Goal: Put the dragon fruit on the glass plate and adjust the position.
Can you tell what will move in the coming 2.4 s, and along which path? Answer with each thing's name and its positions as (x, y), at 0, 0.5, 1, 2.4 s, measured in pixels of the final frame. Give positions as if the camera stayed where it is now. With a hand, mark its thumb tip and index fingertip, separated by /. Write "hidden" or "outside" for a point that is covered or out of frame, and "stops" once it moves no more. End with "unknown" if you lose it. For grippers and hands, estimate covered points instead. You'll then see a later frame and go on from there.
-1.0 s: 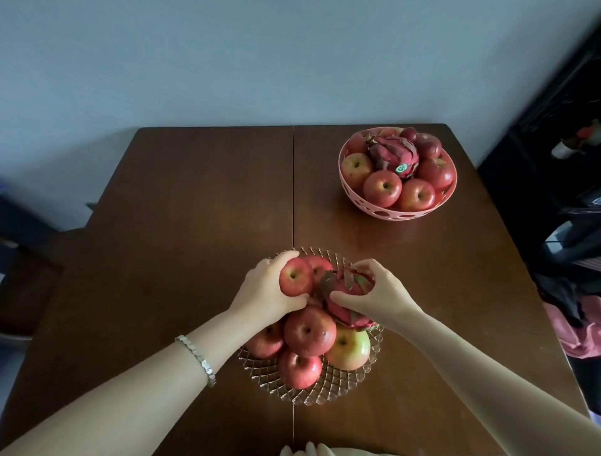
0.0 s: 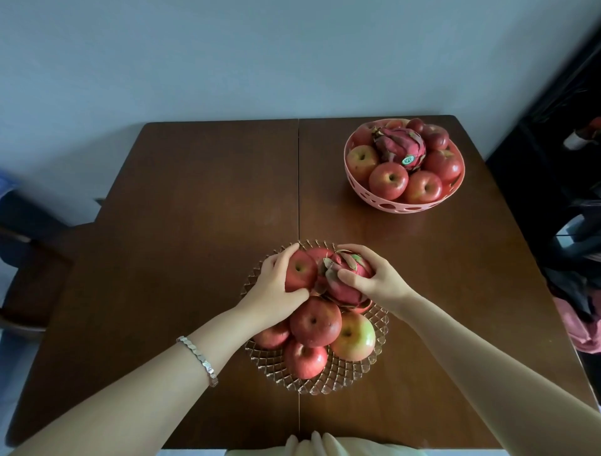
pink dragon fruit: (346, 277) (347, 279) (345, 267) (301, 133)
red apple: (299, 271) (293, 275) (292, 262) (271, 145)
glass lattice plate with apples: (316, 319) (316, 319) (309, 301) (277, 174)
left hand: (307, 289)/(302, 240) (271, 255)/(246, 240) (250, 253)/(238, 282) (241, 140)/(236, 152)
right hand: (332, 277)/(334, 252) (374, 223)/(372, 230) (351, 237)/(344, 270) (308, 130)/(314, 115)

